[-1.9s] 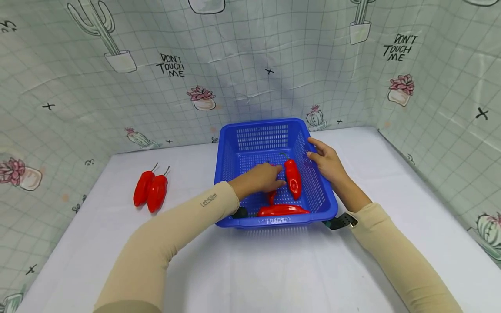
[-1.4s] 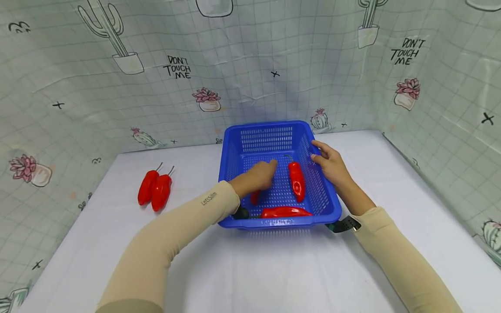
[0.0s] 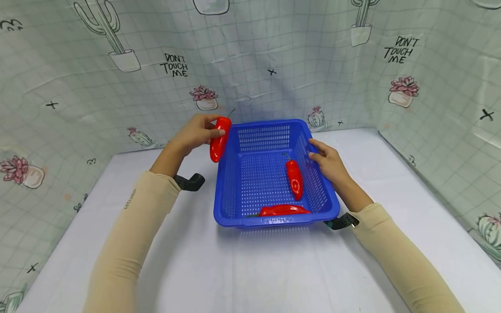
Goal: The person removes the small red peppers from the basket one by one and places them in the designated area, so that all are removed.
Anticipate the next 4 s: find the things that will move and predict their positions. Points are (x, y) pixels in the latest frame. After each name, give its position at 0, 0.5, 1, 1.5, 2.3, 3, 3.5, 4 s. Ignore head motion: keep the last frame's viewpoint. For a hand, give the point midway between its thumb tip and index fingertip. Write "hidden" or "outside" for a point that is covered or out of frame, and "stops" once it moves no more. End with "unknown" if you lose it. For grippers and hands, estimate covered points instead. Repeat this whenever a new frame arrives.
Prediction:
small red pepper: (220, 139) (192, 153) (182, 175) (179, 185) (176, 191) (181, 192) (183, 192) (173, 193)
left hand: (226, 126) (199, 139) (189, 162) (186, 171) (182, 178) (177, 166) (191, 177) (178, 177)

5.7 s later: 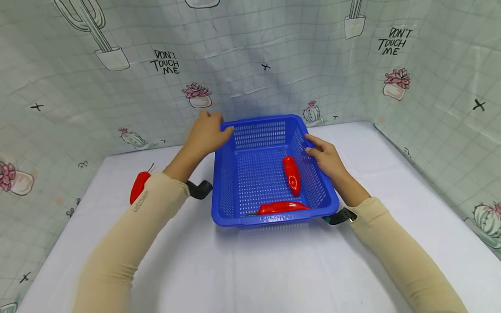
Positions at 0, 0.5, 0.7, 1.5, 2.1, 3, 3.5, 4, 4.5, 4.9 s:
small red pepper: (292, 176) (292, 176) (292, 176) (291, 179) (280, 174) (225, 136) (185, 152) (185, 159) (189, 164) (190, 174)
left hand: (232, 126) (276, 138) (286, 147) (298, 163) (293, 157) (236, 119) (191, 136) (191, 144) (195, 150) (197, 160)

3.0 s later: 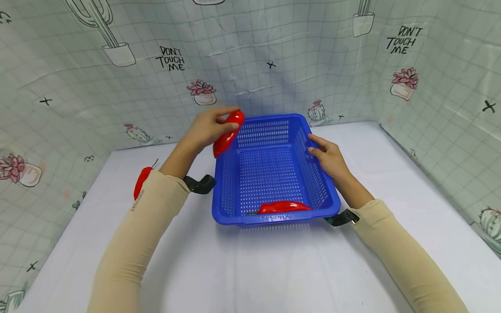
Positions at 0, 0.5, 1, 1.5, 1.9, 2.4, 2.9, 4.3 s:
small red pepper: (229, 134) (189, 149) (189, 156) (192, 161) (193, 171) (189, 178) (184, 184) (185, 185)
left hand: (240, 117) (195, 133) (195, 141) (199, 147) (200, 157) (196, 165) (193, 170) (206, 145)

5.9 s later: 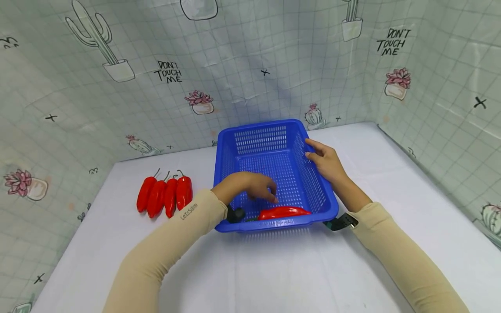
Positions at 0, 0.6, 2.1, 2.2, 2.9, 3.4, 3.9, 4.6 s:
small red pepper: (283, 213) (284, 213) (270, 176) (266, 171) (254, 155) (255, 162) (254, 169) (247, 202)
left hand: (277, 200) (283, 214) (276, 173) (271, 166) (258, 147) (263, 150) (262, 158) (252, 203)

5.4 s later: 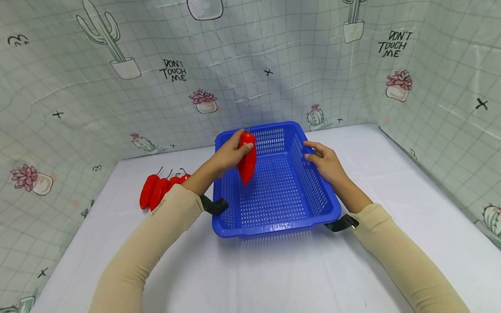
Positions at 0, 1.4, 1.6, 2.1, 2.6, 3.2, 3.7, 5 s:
small red pepper: (247, 158) (221, 145) (213, 146) (204, 156) (201, 171) (202, 181) (203, 186) (199, 193)
left hand: (253, 139) (222, 133) (213, 133) (204, 144) (203, 159) (204, 167) (207, 171) (203, 180)

